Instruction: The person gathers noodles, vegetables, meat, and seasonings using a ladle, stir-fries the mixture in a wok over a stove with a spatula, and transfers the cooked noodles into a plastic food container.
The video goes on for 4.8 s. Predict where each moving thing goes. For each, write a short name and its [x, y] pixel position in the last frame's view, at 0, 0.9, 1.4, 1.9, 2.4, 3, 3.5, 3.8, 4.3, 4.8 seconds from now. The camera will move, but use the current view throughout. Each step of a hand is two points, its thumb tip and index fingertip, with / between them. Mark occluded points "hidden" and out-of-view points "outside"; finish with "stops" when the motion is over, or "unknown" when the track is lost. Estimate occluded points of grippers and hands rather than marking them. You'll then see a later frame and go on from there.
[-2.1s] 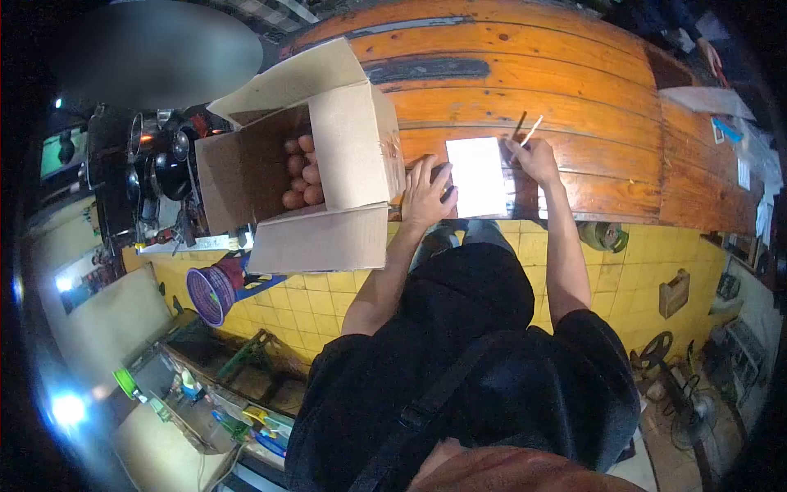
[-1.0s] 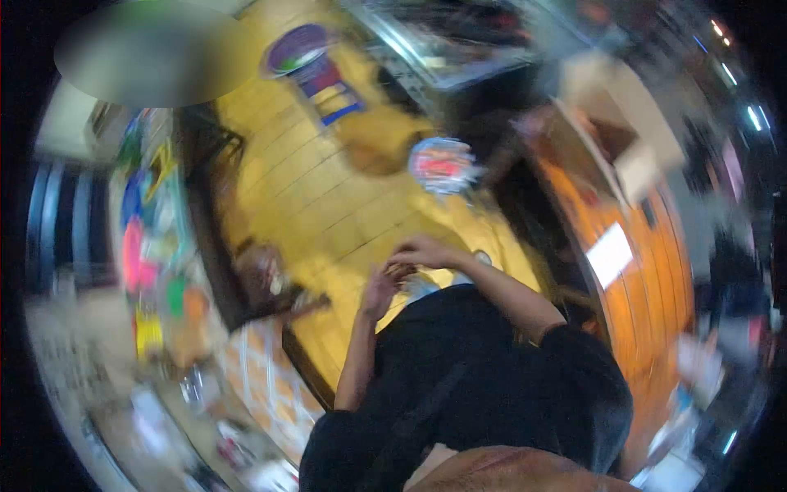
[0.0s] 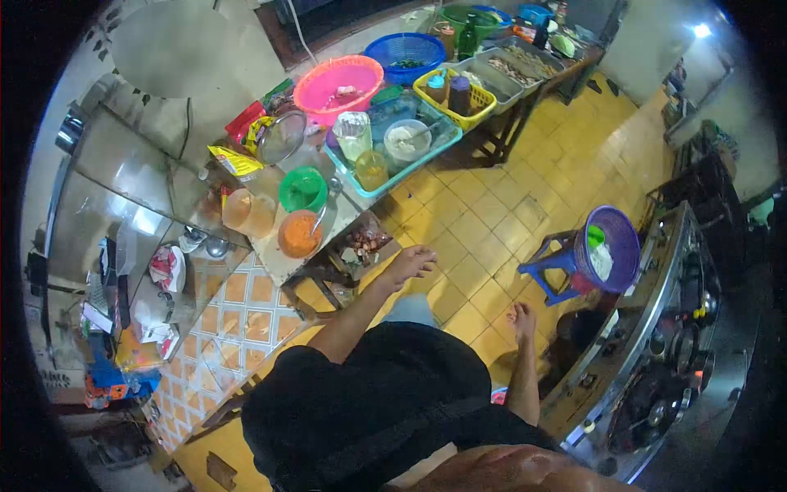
rectangular steel tray: [492, 84] [492, 84] [488, 81] [507, 98] [573, 173] [675, 378] [691, 435] [693, 426] [690, 425] [704, 339]
pile of chopped cabbage and meat: hidden [472, 71] [474, 73] [494, 93] [561, 161] [682, 366] [678, 402] [675, 419] [669, 415] hidden
left hand: [434, 254]/[434, 256] [406, 209]/[401, 215] [432, 248]/[434, 257] [477, 120]/[493, 130] [469, 122]/[482, 131] [562, 221]/[560, 232] [562, 262]/[556, 260] [560, 264]/[555, 262] [555, 267]/[548, 265] [559, 252]/[552, 249]
right hand: [516, 305]/[515, 303] [513, 117]/[515, 120] [507, 97]/[503, 100] [527, 114]/[528, 120] [583, 209]/[581, 212] [644, 401]/[647, 414] [674, 452]/[678, 453] [676, 442]/[682, 443] [673, 447]/[678, 453] [678, 372]/[676, 374]

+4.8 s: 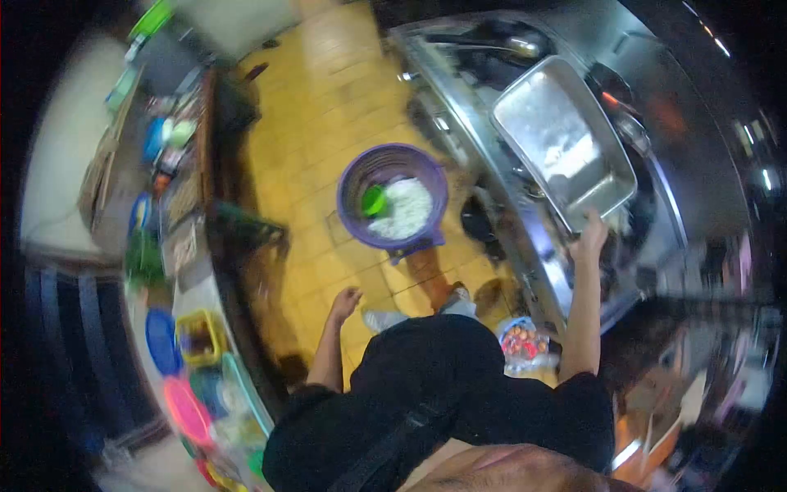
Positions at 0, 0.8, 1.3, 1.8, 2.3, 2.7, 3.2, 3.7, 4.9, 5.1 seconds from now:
rectangular steel tray: [563, 141] [223, 270] [196, 290] stops
left hand: [362, 294]/[359, 293] [364, 419]/[372, 414] [319, 364]/[322, 363] [279, 333]/[281, 331] [285, 320]/[288, 318] [260, 305]/[264, 304] [275, 261]/[279, 264] [265, 264]/[271, 269] [259, 262]/[262, 267] [266, 261]/[270, 267]
right hand: [583, 210]/[585, 205] [230, 273]/[240, 269] [207, 271]/[219, 268] [206, 219]/[209, 221] [170, 207]/[170, 207] [139, 215]/[138, 212] [148, 218]/[147, 219] [136, 222]/[135, 222] [152, 216]/[151, 220] [139, 214]/[137, 217]

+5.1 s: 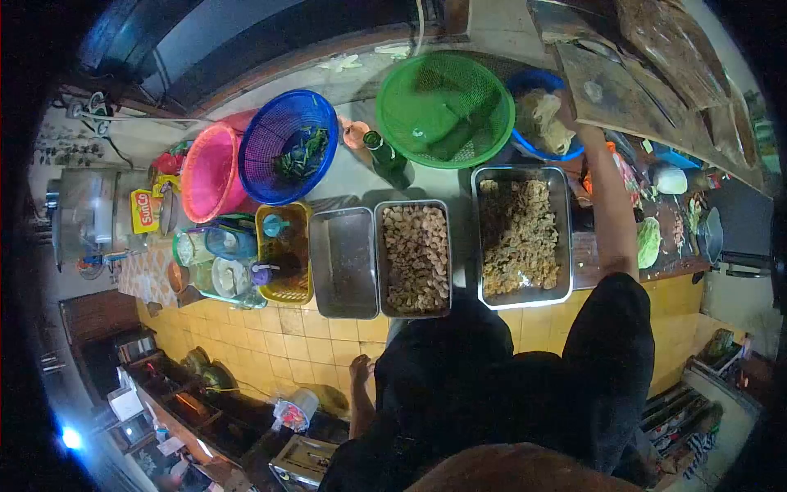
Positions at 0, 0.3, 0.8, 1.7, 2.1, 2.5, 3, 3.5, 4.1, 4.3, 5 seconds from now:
bunch of yellow noodles: [545, 116] [548, 117] [539, 115] [568, 120] [590, 129] [493, 224] [247, 417] [248, 477] outside outside outside
left hand: [368, 357]/[364, 352] [363, 354]/[361, 350] [363, 354]/[362, 351] [334, 348]/[338, 344] [372, 314]/[378, 307] [397, 229]/[429, 216] [263, 412]/[273, 391] [282, 473]/[277, 459] outside outside outside
right hand: [562, 106]/[559, 90] [598, 92]/[598, 76] [546, 131]/[544, 120] [594, 97]/[597, 90] [589, 130]/[589, 120] [473, 250]/[484, 210] [242, 451]/[231, 435] outside outside outside outside

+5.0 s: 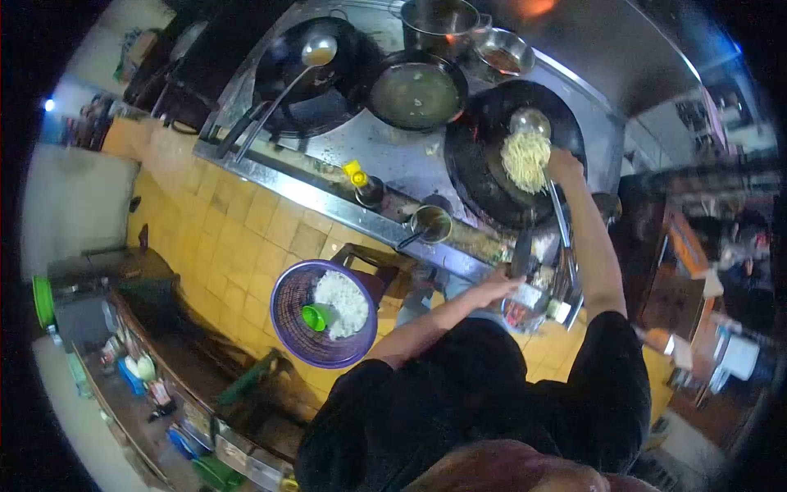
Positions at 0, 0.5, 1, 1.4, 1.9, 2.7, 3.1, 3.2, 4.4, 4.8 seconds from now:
long steel ladle: [552, 191] [552, 191] [552, 191] [552, 191] [552, 191] [552, 191] [552, 191] [552, 191] [574, 210] [556, 205]
left hand: [523, 277]/[520, 276] [517, 276]/[508, 267] [448, 288]/[454, 276] [426, 296]/[431, 285] [413, 304]/[414, 292] [441, 289]/[447, 272] [492, 288]/[494, 273] [499, 291]/[500, 277] [531, 267]/[526, 266] [531, 264]/[527, 265]
right hand: [547, 161]/[555, 153] [410, 109]/[409, 91] [417, 107]/[418, 104] [413, 104]/[414, 104] [407, 107]/[410, 109] [490, 215]/[488, 210] [594, 318]/[598, 306] [600, 329]/[604, 323] [585, 300]/[598, 281] [565, 289]/[577, 273]

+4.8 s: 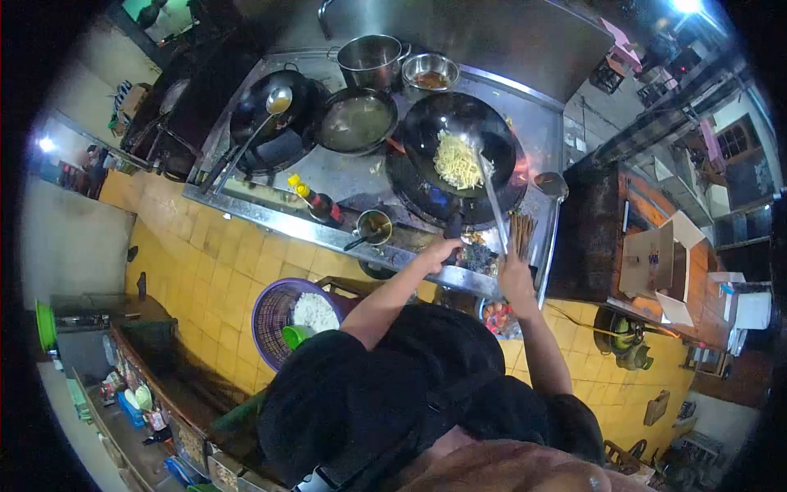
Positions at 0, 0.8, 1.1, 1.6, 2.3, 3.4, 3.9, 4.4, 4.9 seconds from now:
bunch of yellow noodles: [460, 161] [463, 158] [461, 156] [460, 180] [467, 159] [460, 148] [460, 145] [465, 175] [467, 155]
black wok with handle: [457, 148] [459, 146] [460, 143] [457, 164] [463, 164] [461, 143] [461, 142] [458, 164] [461, 164]
long steel ladle: [489, 191] [484, 194] [496, 178] [495, 208] [490, 212] [485, 183] [487, 182] [494, 211] [500, 206]
left hand: [466, 243]/[463, 245] [459, 243]/[456, 246] [463, 238]/[461, 244] [486, 242]/[486, 249] [480, 269]/[476, 275] [457, 234]/[455, 234] [456, 231]/[456, 234] [466, 231]/[463, 237] [469, 264]/[469, 272]
right hand: [502, 258]/[511, 240] [503, 244]/[510, 227] [510, 231]/[516, 216] [548, 266]/[547, 246] [533, 278]/[533, 261] [499, 241]/[506, 225] [504, 230]/[511, 214] [540, 271]/[540, 250] [531, 271]/[537, 249]

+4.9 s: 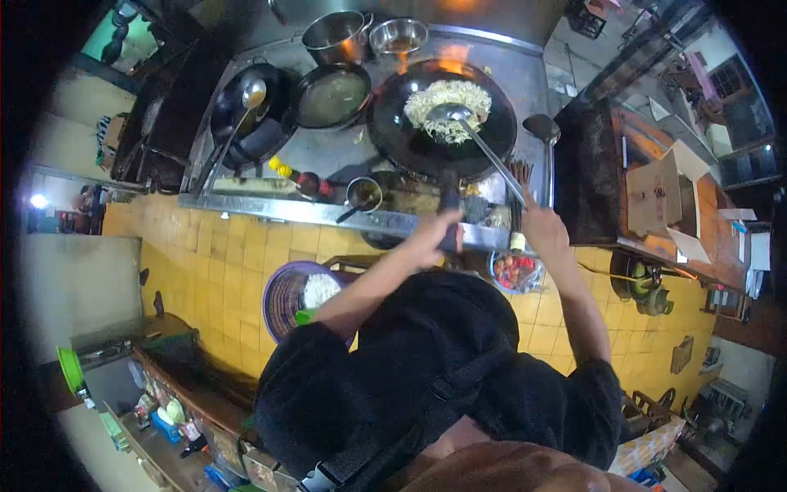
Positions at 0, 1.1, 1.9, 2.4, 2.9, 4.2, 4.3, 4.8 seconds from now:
bunch of yellow noodles: [448, 108] [428, 112] [444, 120] [446, 110] [445, 106] [440, 105] stops
black wok with handle: [443, 118] [440, 100] [442, 121] [445, 102] [442, 98] stops
long steel ladle: [491, 155] [466, 150] [483, 165] [498, 137] [491, 140] [429, 155] [419, 159] [391, 241]
left hand: [459, 212]/[461, 221] [448, 183]/[446, 187] [465, 188]/[465, 198] [449, 187]/[447, 190] [436, 208]/[434, 210] [447, 212]/[437, 214] [441, 230]/[436, 232] [434, 328]/[428, 325]
right hand: [527, 212]/[530, 189] [498, 197]/[501, 177] [526, 222]/[525, 196] [523, 208]/[528, 184] [492, 192]/[499, 183] [471, 225]/[465, 216] [456, 261]/[459, 252] [477, 275]/[481, 269]

